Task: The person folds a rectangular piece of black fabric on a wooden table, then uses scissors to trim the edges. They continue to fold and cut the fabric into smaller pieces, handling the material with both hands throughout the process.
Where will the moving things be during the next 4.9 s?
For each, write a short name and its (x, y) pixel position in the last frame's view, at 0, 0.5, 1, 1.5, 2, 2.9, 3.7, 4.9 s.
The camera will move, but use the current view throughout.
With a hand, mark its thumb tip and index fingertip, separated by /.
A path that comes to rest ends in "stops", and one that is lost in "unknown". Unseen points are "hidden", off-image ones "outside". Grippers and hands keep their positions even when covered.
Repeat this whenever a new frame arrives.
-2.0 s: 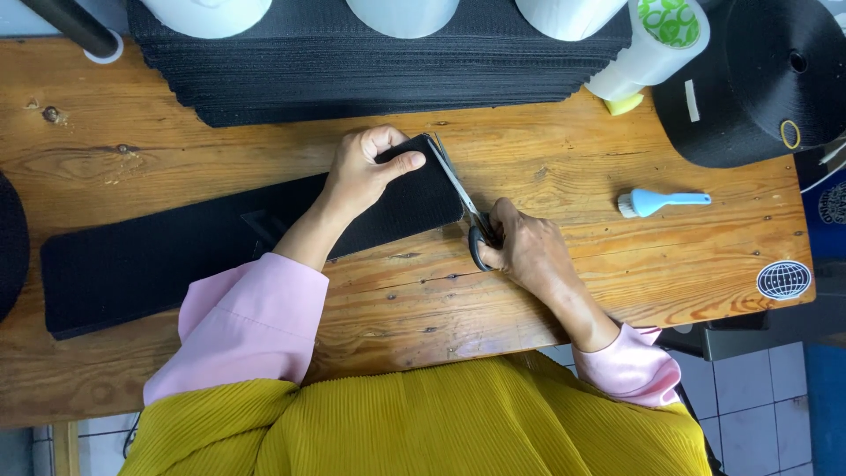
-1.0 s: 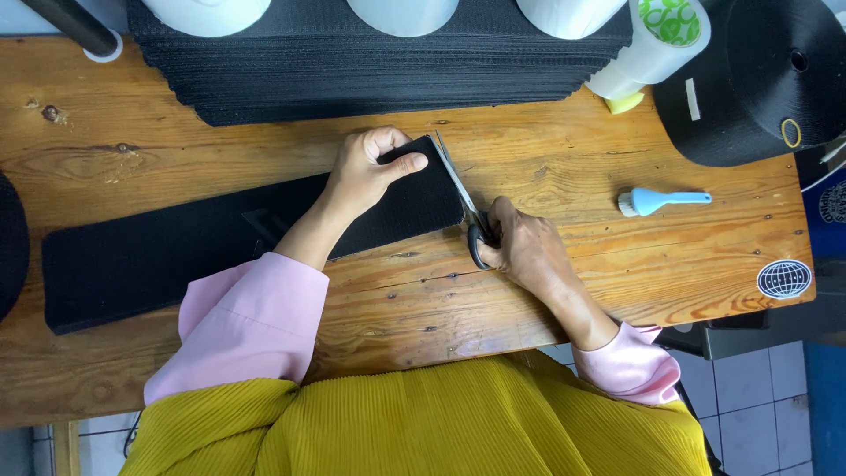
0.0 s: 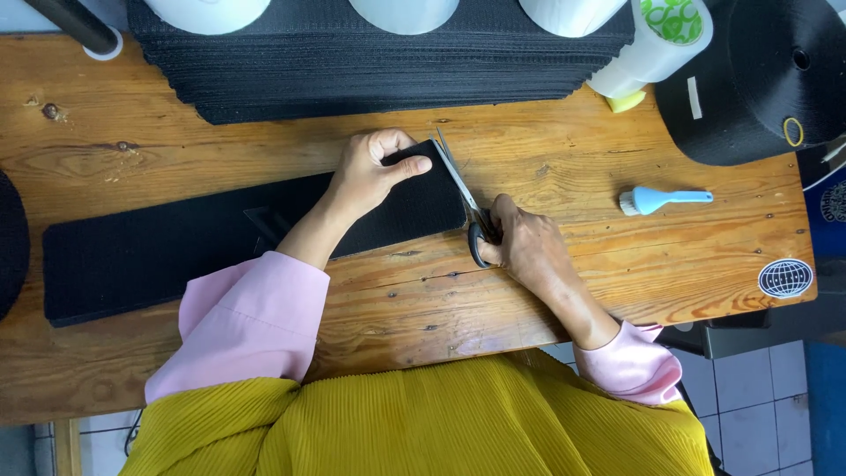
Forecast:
black-handled scissors: (472, 205) (471, 204) (472, 203) (537, 169) (580, 160) (562, 153) stops
right hand: (475, 245)/(498, 226) (474, 242)/(494, 224) (477, 238)/(497, 225) (546, 201)/(563, 184) (590, 190)/(610, 171) (534, 169)/(540, 161) (461, 189)/(464, 202) (463, 188)/(464, 205)

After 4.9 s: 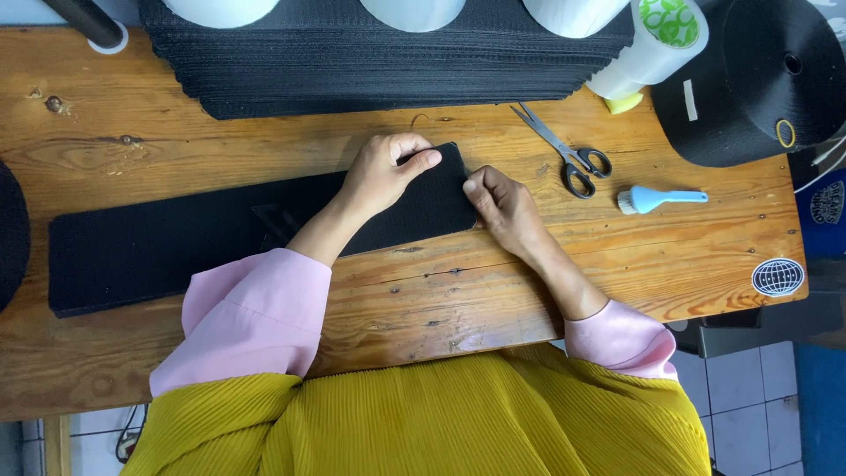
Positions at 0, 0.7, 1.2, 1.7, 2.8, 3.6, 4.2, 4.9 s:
right hand: (467, 185)/(467, 201) (466, 193)/(471, 216) (473, 196)/(472, 216) (474, 195)/(472, 212) (479, 194)/(474, 215) (470, 218)/(474, 223) stops

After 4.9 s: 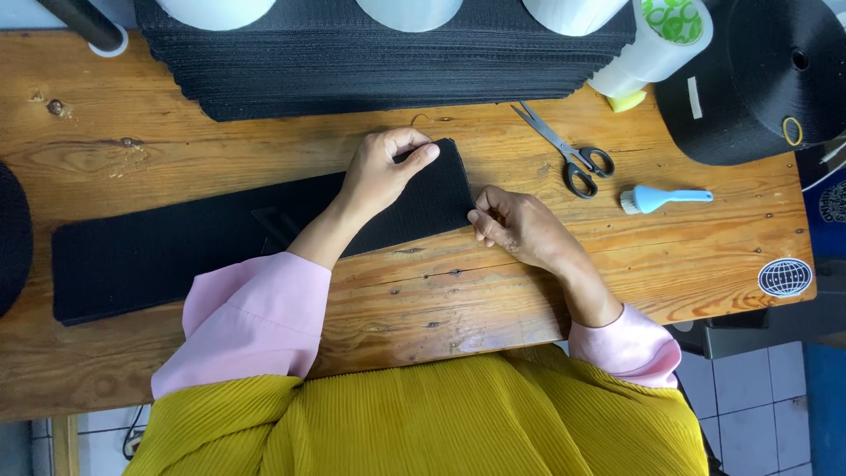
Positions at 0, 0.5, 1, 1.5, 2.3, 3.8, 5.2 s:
right hand: (472, 219)/(477, 223) (471, 222)/(476, 224) (468, 222)/(472, 225) (469, 220)/(474, 220) (463, 206)/(469, 209) stops

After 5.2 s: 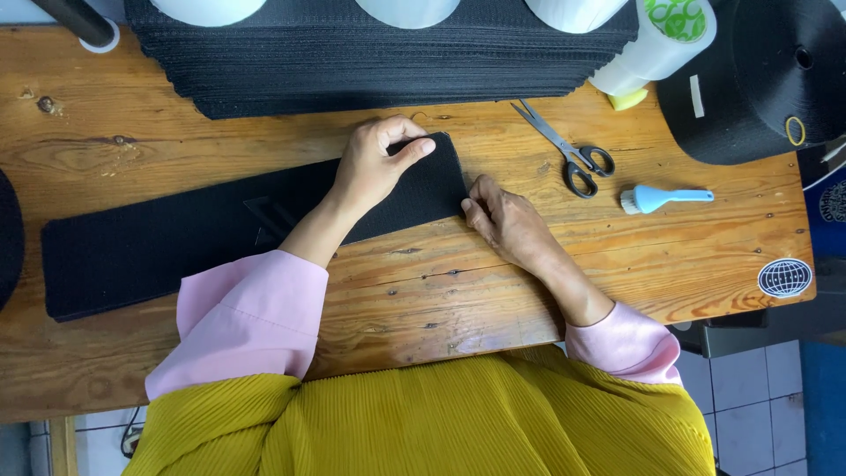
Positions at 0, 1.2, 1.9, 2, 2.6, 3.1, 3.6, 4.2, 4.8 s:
black-handled scissors: (567, 148) (567, 148) (567, 148) (567, 148) (567, 148) (567, 148) (569, 149) (566, 160) (483, 193)
bunch of long black fabric strips: (252, 225) (251, 221) (252, 219) (253, 220) (278, 242) (266, 240) (249, 257) (239, 264) (236, 261)
left hand: (432, 141)/(430, 142) (447, 164)/(442, 163) (446, 165)/(445, 159) (446, 164)/(446, 159) (429, 188)/(428, 150) (463, 168)/(455, 150) (447, 176)/(442, 174) (433, 193)/(430, 190) (434, 196)/(430, 192)
right hand: (463, 207)/(471, 205) (462, 201)/(471, 198) (463, 200)/(470, 202) (462, 202)/(470, 202) (490, 171)/(495, 184) (481, 189)/(488, 193) (565, 167)/(567, 162) (573, 187)/(594, 176) (483, 230)/(492, 193)

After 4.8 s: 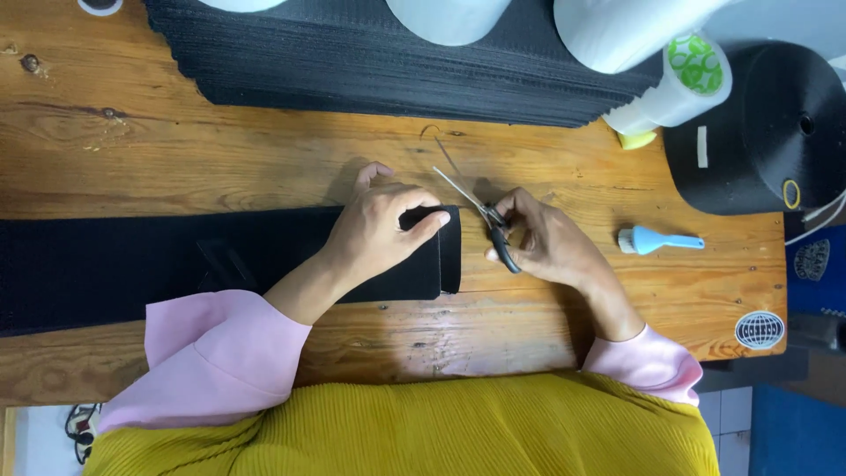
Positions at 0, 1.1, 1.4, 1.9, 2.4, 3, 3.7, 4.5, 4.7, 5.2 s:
black-handled scissors: (486, 214) (477, 229) (476, 228) (477, 226) (475, 226) (475, 227) (475, 227) (478, 230) stops
right hand: (485, 254)/(497, 217) (481, 272)/(496, 231) (481, 270)/(497, 230) (483, 269)/(497, 228) (483, 269)/(497, 229) (479, 269)/(497, 231) (477, 272)/(499, 235) (492, 268)/(503, 230) stops

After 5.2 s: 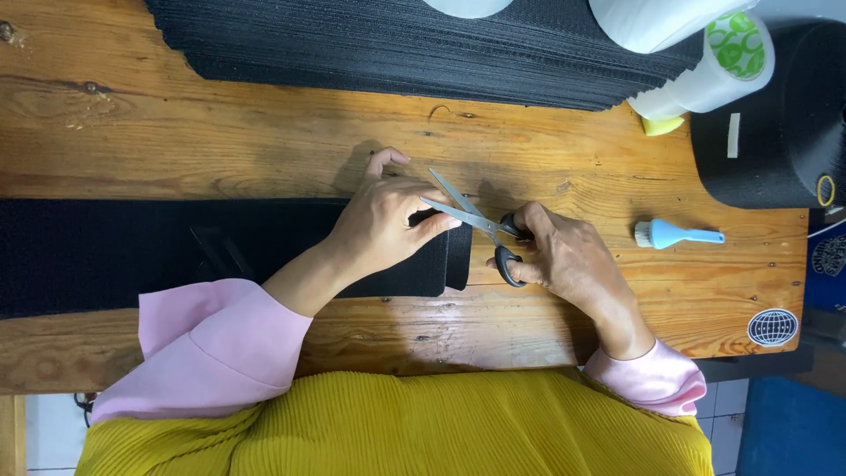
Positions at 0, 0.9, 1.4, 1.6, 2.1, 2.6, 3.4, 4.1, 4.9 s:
black-handled scissors: (490, 226) (495, 226) (494, 227) (494, 226) (495, 231) (499, 229) (564, 160) (557, 151) (557, 151)
bunch of long black fabric strips: (223, 250) (224, 249) (224, 249) (225, 247) (225, 248) (225, 247) (225, 245) (221, 248) (248, 241)
left hand: (454, 215)/(449, 212) (444, 219)/(429, 220) (446, 218)/(430, 219) (448, 217)/(432, 217) (446, 219)/(435, 218) (448, 219)/(436, 219) (449, 204)/(444, 182) (436, 180)/(436, 165) (429, 192)/(430, 133)
right hand: (504, 265)/(516, 228) (510, 269)/(522, 228) (510, 269)/(521, 227) (506, 266)/(521, 227) (508, 271)/(525, 233) (515, 264)/(526, 234) (574, 190)/(592, 176) (496, 206)/(484, 204) (468, 203)/(476, 210)

